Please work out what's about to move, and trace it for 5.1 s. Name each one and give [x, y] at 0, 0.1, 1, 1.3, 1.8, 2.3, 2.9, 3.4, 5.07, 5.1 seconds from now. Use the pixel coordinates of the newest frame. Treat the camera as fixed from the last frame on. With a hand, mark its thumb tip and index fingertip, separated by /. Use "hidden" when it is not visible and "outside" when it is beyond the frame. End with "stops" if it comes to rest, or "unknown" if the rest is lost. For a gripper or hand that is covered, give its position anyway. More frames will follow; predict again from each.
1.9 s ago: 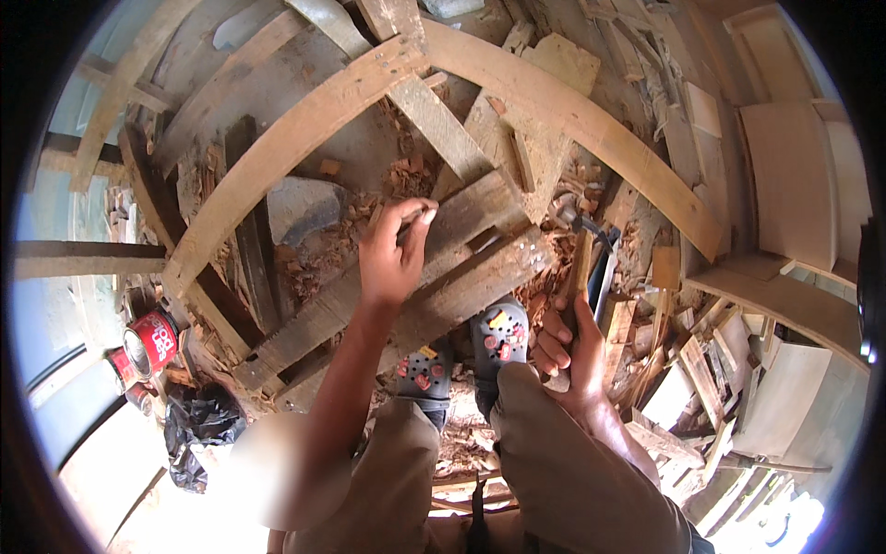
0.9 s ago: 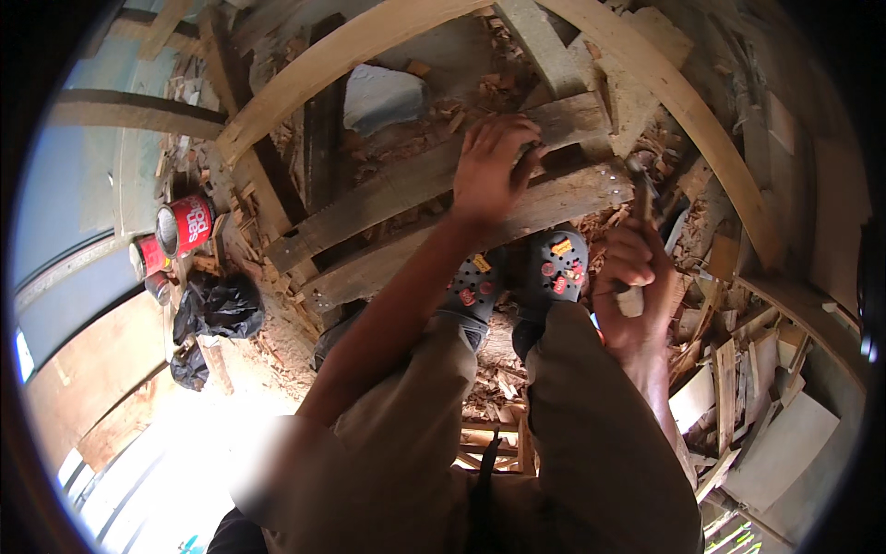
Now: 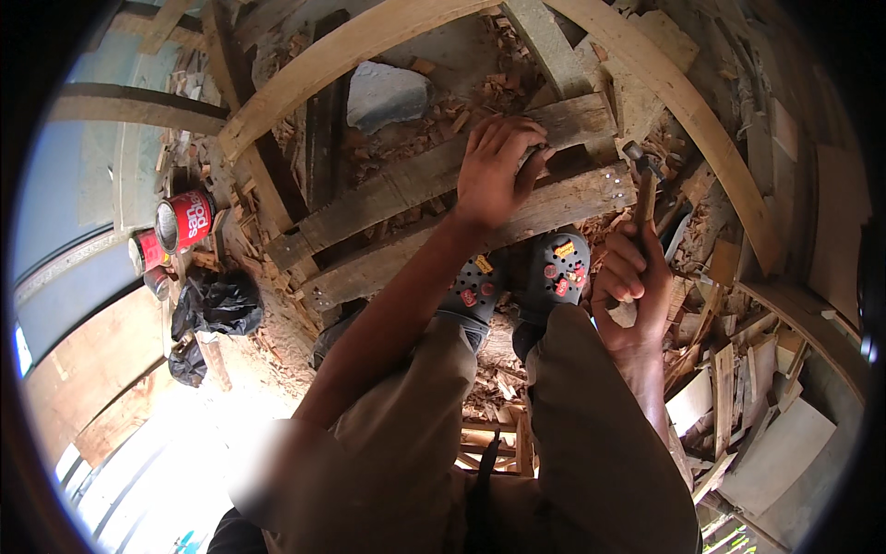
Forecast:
claw hammer with wooden handle: [645, 201] [654, 205] [668, 204] [668, 206] [639, 204] [651, 209] [631, 194] [625, 194] [650, 216] [669, 239]
small metal nail: [534, 148] [541, 149] [584, 110] [588, 114] [596, 128] [594, 123] stops
left hand: [545, 155]/[540, 141] [547, 156]/[542, 144] [583, 113]/[585, 103] [585, 115]/[587, 105] [588, 124]/[592, 115] [589, 125]/[590, 117] [584, 102]/[580, 91] [549, 84]/[522, 119] stops
right hand: [649, 224]/[635, 230] [651, 227]/[635, 239] [659, 229]/[630, 241] [658, 232]/[631, 248] [612, 257]/[620, 261] [613, 258]/[625, 255] [625, 249]/[615, 251] [623, 242]/[607, 252] [620, 258]/[611, 263] [625, 270]/[613, 269]

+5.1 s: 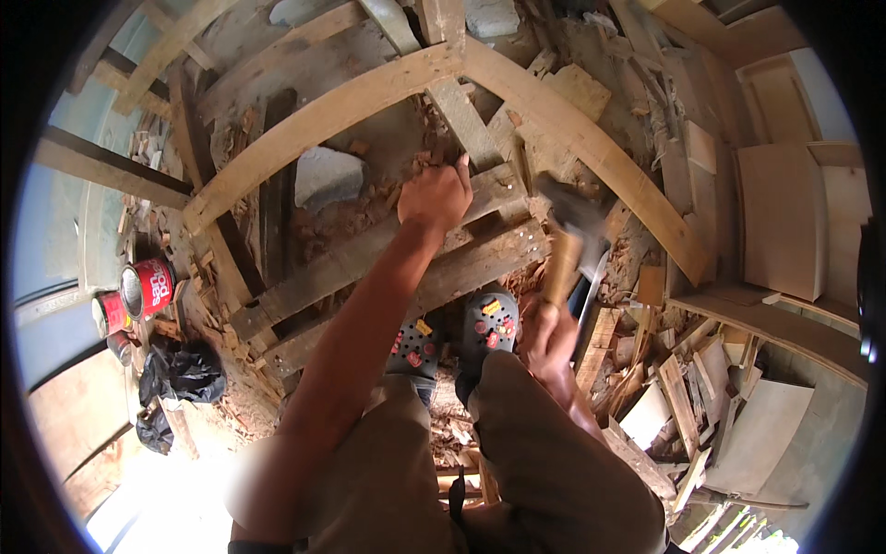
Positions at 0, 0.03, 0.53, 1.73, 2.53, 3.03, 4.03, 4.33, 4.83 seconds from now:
claw hammer with wooden handle: [563, 259] [582, 275] [541, 252] [615, 336] [551, 220] [524, 227] [626, 286] [664, 312] [272, 371]
left hand: [468, 159]/[449, 192] [469, 159]/[450, 192] [469, 158]/[450, 187] [459, 152]/[447, 165] [436, 147]/[432, 153] [439, 140]/[443, 148] [400, 263]/[395, 256] [312, 353]/[312, 339] [237, 410]/[238, 400]
right hand: [539, 299]/[534, 304] [544, 309]/[535, 310] [532, 294]/[534, 300] [549, 315]/[542, 306] [542, 263]/[531, 282] [524, 257]/[528, 268] [598, 367]/[587, 371] [636, 358]/[632, 350] [360, 422]/[405, 387]

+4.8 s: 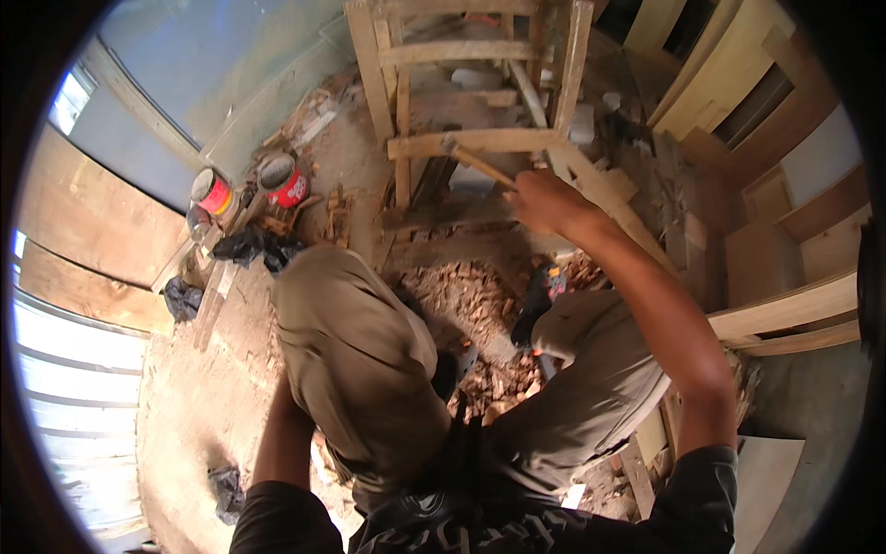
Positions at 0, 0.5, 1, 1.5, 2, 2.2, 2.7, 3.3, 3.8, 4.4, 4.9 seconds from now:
claw hammer with wooden handle: [485, 166] [438, 254] [431, 285] [442, 294] [451, 299] [460, 300] [455, 296] [474, 280] [486, 296] [480, 299] [440, 256]
small metal nail: hidden hidden hidden hidden hidden hidden hidden [352, 263] [378, 224] [389, 226] [390, 227]
left hand: [341, 260]/[339, 261] [362, 293]/[355, 295] [385, 322]/[380, 317] [400, 317]/[399, 318] [407, 317]/[404, 317] [406, 316]/[402, 316] [407, 302]/[401, 306] [356, 260]/[356, 261] [378, 220]/[378, 219] [389, 224]/[385, 221] [389, 226]/[387, 222]
right hand: [511, 201]/[529, 202] [485, 266]/[482, 264] [466, 308]/[468, 304] [468, 331]/[473, 327] [475, 337]/[477, 329] [482, 337]/[483, 332] [480, 330]/[480, 326] [486, 311]/[500, 312] [497, 320]/[516, 325] [492, 320]/[511, 325] [446, 285]/[461, 292]

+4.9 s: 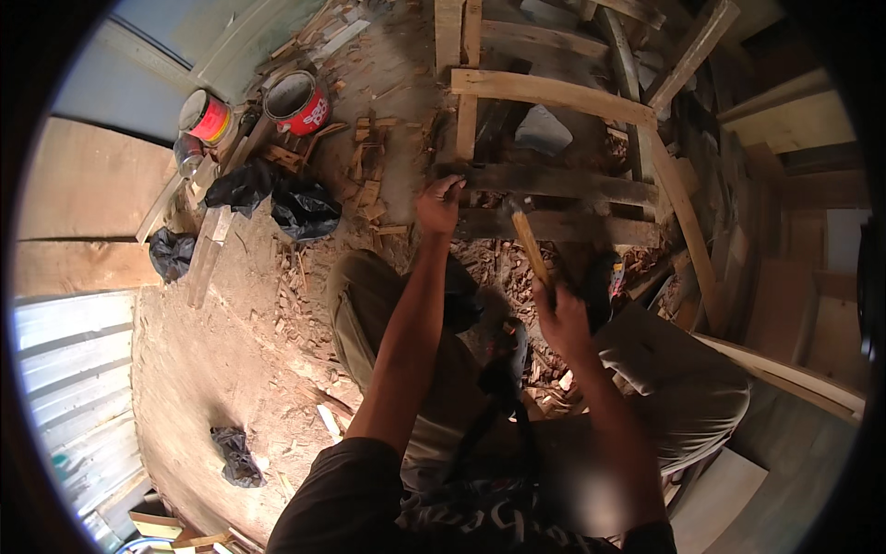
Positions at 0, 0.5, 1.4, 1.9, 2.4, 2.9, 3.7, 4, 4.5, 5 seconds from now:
claw hammer with wooden handle: [530, 247] [486, 209] [499, 223] [506, 213] [491, 215] [514, 218] [548, 254] [581, 241] [502, 219] [541, 238]
left hand: [459, 183]/[457, 177] [463, 188]/[460, 180] [463, 192]/[465, 182] [436, 192]/[436, 182] [445, 203]/[457, 203] [446, 204]/[456, 201] [447, 205]/[457, 201] [448, 211]/[458, 211] [450, 208]/[460, 204] [438, 216]/[455, 212]
right hand: [536, 287]/[546, 292] [484, 240]/[497, 248] [495, 247]/[507, 254] [497, 244]/[506, 254] [494, 241]/[497, 274] [506, 250]/[504, 281] [512, 256]/[504, 269] [517, 258]/[506, 267] [504, 253]/[511, 272] [510, 250]/[504, 276]

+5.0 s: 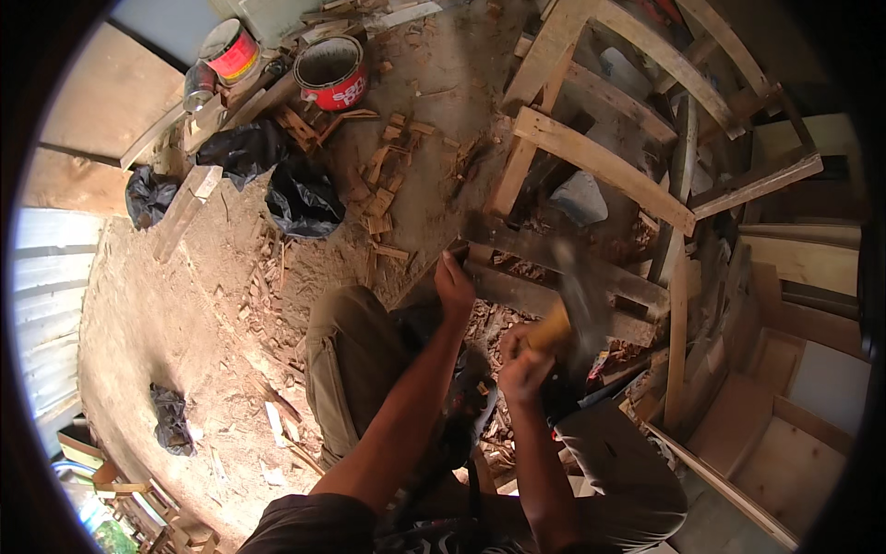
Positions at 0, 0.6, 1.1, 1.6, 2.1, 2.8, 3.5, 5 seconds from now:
claw hammer with wooden handle: [552, 325] [514, 281] [485, 285] [523, 340] [513, 290] [515, 285] [524, 284] [507, 414]
left hand: [448, 255]/[465, 252] [446, 253]/[461, 250] [443, 241]/[463, 238] [441, 244]/[460, 247] [444, 246]/[469, 245] [454, 249]/[470, 250] [428, 230]/[446, 246] [446, 301]/[441, 302]
right hand: [519, 332]/[501, 348] [507, 313]/[490, 336] [487, 317]/[483, 337] [502, 332]/[488, 339] [507, 319]/[499, 330] [508, 308]/[501, 326] [521, 318]/[506, 339] [480, 438]/[480, 454]

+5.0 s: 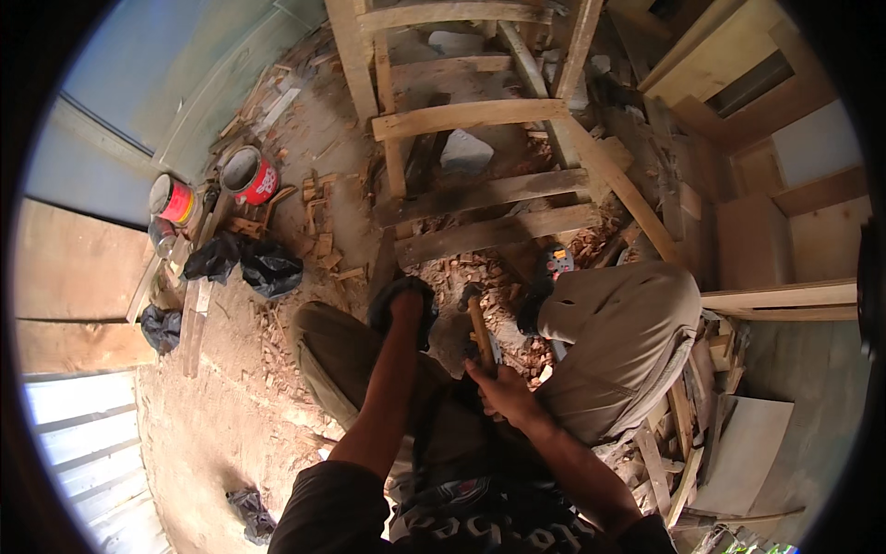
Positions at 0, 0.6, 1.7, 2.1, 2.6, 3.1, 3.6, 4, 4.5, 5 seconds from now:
claw hammer with wooden handle: [480, 332] [472, 329] [590, 307] [778, 274] [629, 248] [618, 239] [616, 238] [602, 200] stops
small metal nail: hidden hidden [493, 147] [613, 129] [570, 166] [574, 170] [579, 171] [580, 177] stops
left hand: [418, 294]/[417, 298] [428, 297]/[425, 295] [498, 154]/[490, 133] [616, 135]/[610, 133] [570, 167]/[566, 165] [575, 170]/[570, 167] [579, 173]/[577, 168] stops
right hand: [467, 363]/[482, 381] [461, 365]/[476, 382] [569, 369]/[559, 376] [757, 288]/[732, 290] [619, 263]/[607, 279] [609, 255]/[600, 273] [608, 253]/[594, 270] [599, 221]/[600, 232] stops

